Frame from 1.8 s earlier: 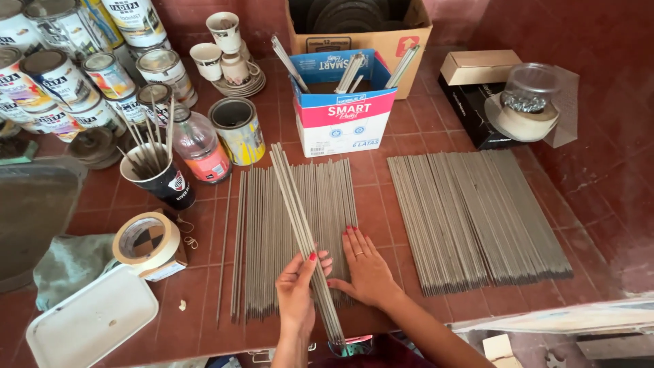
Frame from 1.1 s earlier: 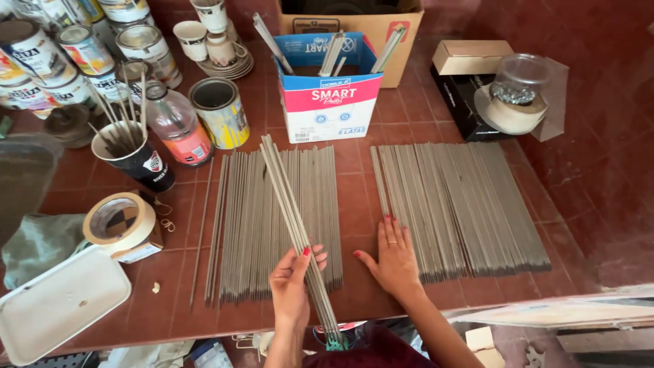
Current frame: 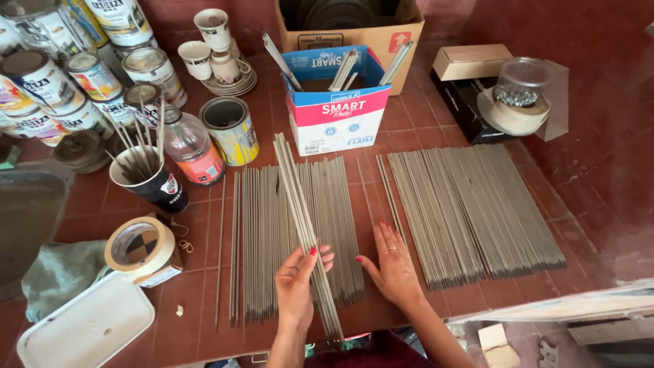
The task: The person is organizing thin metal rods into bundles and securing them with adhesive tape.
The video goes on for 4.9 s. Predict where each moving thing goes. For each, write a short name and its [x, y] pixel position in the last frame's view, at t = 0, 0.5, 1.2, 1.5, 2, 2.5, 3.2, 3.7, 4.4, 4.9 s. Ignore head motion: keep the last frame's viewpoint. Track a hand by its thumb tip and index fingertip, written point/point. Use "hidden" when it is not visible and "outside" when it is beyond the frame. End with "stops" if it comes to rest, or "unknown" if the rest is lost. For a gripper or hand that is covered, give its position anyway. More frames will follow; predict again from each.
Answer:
bundle of thin metal rods: [309, 238] [308, 236] [313, 233] [327, 235] [329, 238] [333, 235] [335, 236] [336, 235] [324, 237] [315, 237]
left hand: [314, 253]/[316, 240] [313, 252]/[316, 239] [319, 255]/[322, 242] [329, 261]/[331, 243] [331, 262]/[334, 246] [334, 255]/[346, 250] [340, 254]/[354, 254] [341, 254]/[354, 254] [331, 255]/[343, 250] [324, 253]/[335, 240]
right hand: [358, 259]/[376, 227] [394, 243]/[403, 227] [361, 245]/[356, 232] [326, 235]/[316, 233] [331, 229]/[319, 230] [332, 225]/[323, 227] [335, 226]/[327, 221] [339, 221]/[331, 222] [395, 238]/[403, 238] [401, 233]/[400, 228]

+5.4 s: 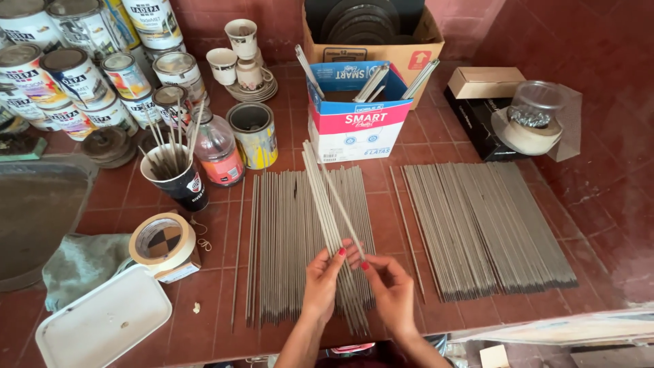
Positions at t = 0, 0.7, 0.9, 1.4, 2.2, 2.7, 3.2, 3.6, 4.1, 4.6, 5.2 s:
bundle of thin metal rods: [333, 240] [330, 241] [325, 242] [326, 242] [342, 240] [339, 239] [310, 244] [311, 245] [310, 247] [309, 247] [317, 248]
thin metal rod: [355, 240] [340, 243] hidden hidden hidden hidden hidden hidden hidden hidden hidden
thin metal rod: [407, 233] [407, 233] [407, 233] [409, 232] [366, 242] [349, 228] hidden hidden hidden hidden hidden
left hand: [344, 254]/[350, 242] [339, 253]/[344, 242] [336, 252]/[340, 240] [335, 253]/[339, 240] [350, 247]/[353, 233] [350, 249]/[356, 240] [318, 249]/[321, 235] [319, 252]/[320, 238] [318, 251]/[320, 236] [319, 254]/[321, 240] [326, 255]/[330, 239]
right hand: [366, 270]/[365, 260] [361, 274]/[356, 261] [403, 258]/[402, 250] [418, 263]/[421, 259] [373, 273]/[376, 257] [354, 276]/[353, 259] [399, 260]/[429, 240] [396, 263]/[427, 243] [400, 259]/[415, 245] [422, 253]/[425, 244] [429, 248]/[432, 236]

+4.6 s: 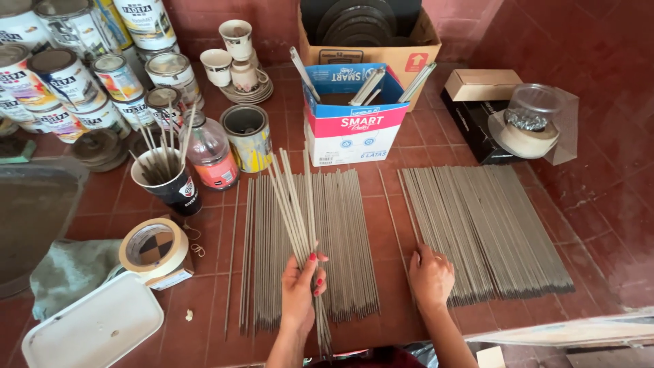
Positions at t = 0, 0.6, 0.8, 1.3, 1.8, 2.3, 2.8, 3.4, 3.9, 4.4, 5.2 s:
bundle of thin metal rods: [304, 252] [312, 253] [315, 255] [325, 258] [313, 253] [304, 249] [301, 254] [301, 259] [299, 262] [305, 263] [320, 276]
thin metal rod: [415, 231] [419, 225] [394, 248] [329, 255] hidden hidden hidden hidden hidden hidden hidden
left hand: [314, 259]/[315, 245] [321, 261]/[325, 244] [327, 260]/[330, 256] [336, 256]/[342, 262] [317, 249]/[326, 262] [306, 243]/[322, 247] [303, 250]/[313, 258] [305, 256]/[314, 265] [302, 262]/[313, 272] [309, 265]/[319, 276] [324, 279]/[335, 288]
right hand: [419, 256]/[421, 247] [426, 252]/[428, 240] [398, 260]/[395, 246] [344, 289]/[339, 261] [335, 304]/[325, 278] [337, 313]/[322, 289] [382, 272]/[411, 253] [378, 279]/[387, 255] [388, 266]/[404, 247] [402, 260]/[430, 244] [399, 268]/[421, 245]

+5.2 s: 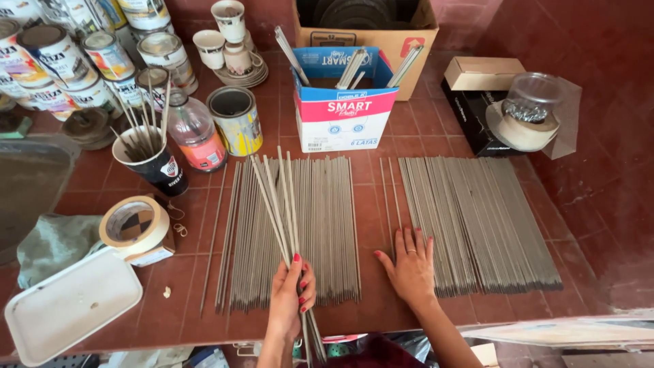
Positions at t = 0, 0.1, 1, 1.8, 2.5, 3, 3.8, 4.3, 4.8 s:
bundle of thin metal rods: [292, 256] [294, 259] [298, 265] [281, 247] [276, 235] [272, 235] [269, 237] stops
left hand: [296, 259]/[306, 268] [298, 261]/[309, 269] [301, 267]/[311, 276] [285, 249]/[295, 260] [278, 236]/[287, 249] [275, 237]/[284, 247] [271, 238]/[280, 249] [271, 240]/[280, 251] [270, 244]/[280, 254]
right hand: [377, 254]/[402, 232] [376, 254]/[404, 232] [399, 255]/[392, 237] [378, 250]/[399, 231] [380, 244]/[400, 229] [380, 243]/[404, 229] [408, 246]/[411, 237] [407, 245]/[408, 233] [413, 240]/[417, 242]

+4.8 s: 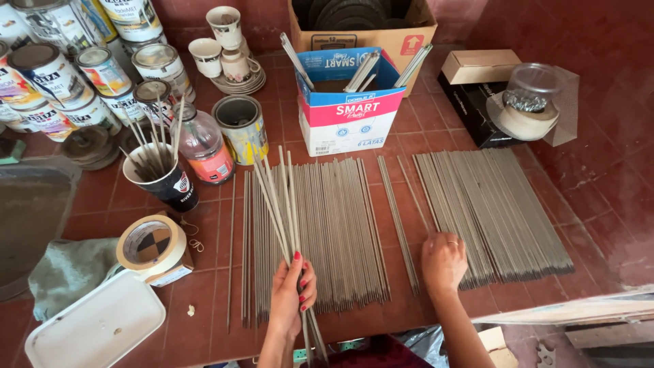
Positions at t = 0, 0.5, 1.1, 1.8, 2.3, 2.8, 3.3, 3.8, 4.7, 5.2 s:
bundle of thin metal rods: [293, 255] [294, 254] [302, 248] [290, 243] [294, 245] [291, 249] [321, 245] [303, 241] [299, 268] [280, 268]
small group of metal rods: [399, 225] [399, 225] [399, 225] [399, 225] [399, 225] [399, 225] [399, 225] [398, 224] [380, 226] hidden
thin metal rod: [424, 223] [396, 222] [314, 236] hidden hidden hidden hidden hidden hidden hidden
thin metal rod: hidden hidden hidden hidden [425, 222] [410, 212] [337, 236] [311, 222] hidden hidden
left hand: [297, 257]/[308, 266] [305, 256]/[314, 261] [312, 245]/[322, 240] [299, 247]/[310, 242] [303, 248]/[314, 243] [301, 250]/[311, 246] [332, 247]/[339, 240] [317, 243]/[322, 231] [309, 268]/[312, 256] [288, 272]/[304, 274]
right hand: [434, 239]/[437, 242] [411, 267]/[403, 241] [345, 295]/[339, 274] [417, 246]/[446, 234] [433, 246]/[436, 241] [425, 259]/[423, 239] [361, 292]/[354, 269] [401, 263]/[402, 245] [369, 275]/[379, 239] [375, 280]/[379, 249]

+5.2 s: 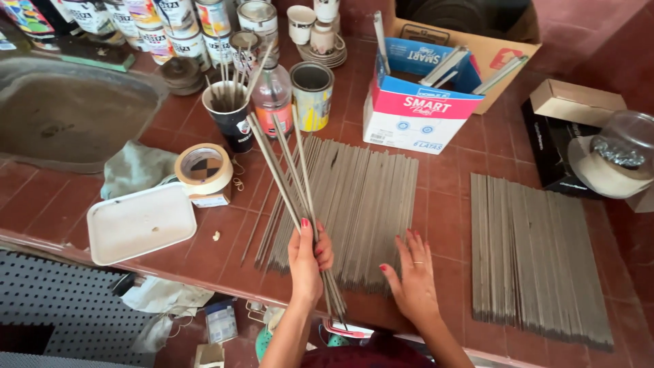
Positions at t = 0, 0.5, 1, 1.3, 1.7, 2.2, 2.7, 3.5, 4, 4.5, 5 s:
bundle of thin metal rods: [301, 219] [319, 187] [316, 176] [295, 186] [306, 206] [295, 211] [312, 215] [295, 215] [302, 214] [274, 215] [262, 208]
small bunch of metal rods: hidden hidden hidden hidden [323, 198] [413, 203] [334, 215] [362, 224] [334, 208] [388, 206] [312, 210]
left hand: [307, 224]/[320, 232] [321, 214]/[332, 219] [320, 204]/[325, 199] [301, 206]/[313, 205] [306, 227]/[312, 229] [301, 227]/[310, 225] [313, 238]/[321, 228] [298, 224]/[316, 222] [308, 226]/[321, 221] [280, 217]/[297, 219] [263, 218]/[281, 219]
right hand: [383, 267]/[398, 240] [342, 243]/[320, 244] [337, 239]/[323, 238] [330, 230]/[312, 225] [319, 209]/[314, 200] [414, 200]/[407, 188] [320, 213]/[321, 231] [364, 201]/[360, 200] [324, 201]/[316, 205] [397, 193]/[384, 199] [318, 192]/[307, 197]

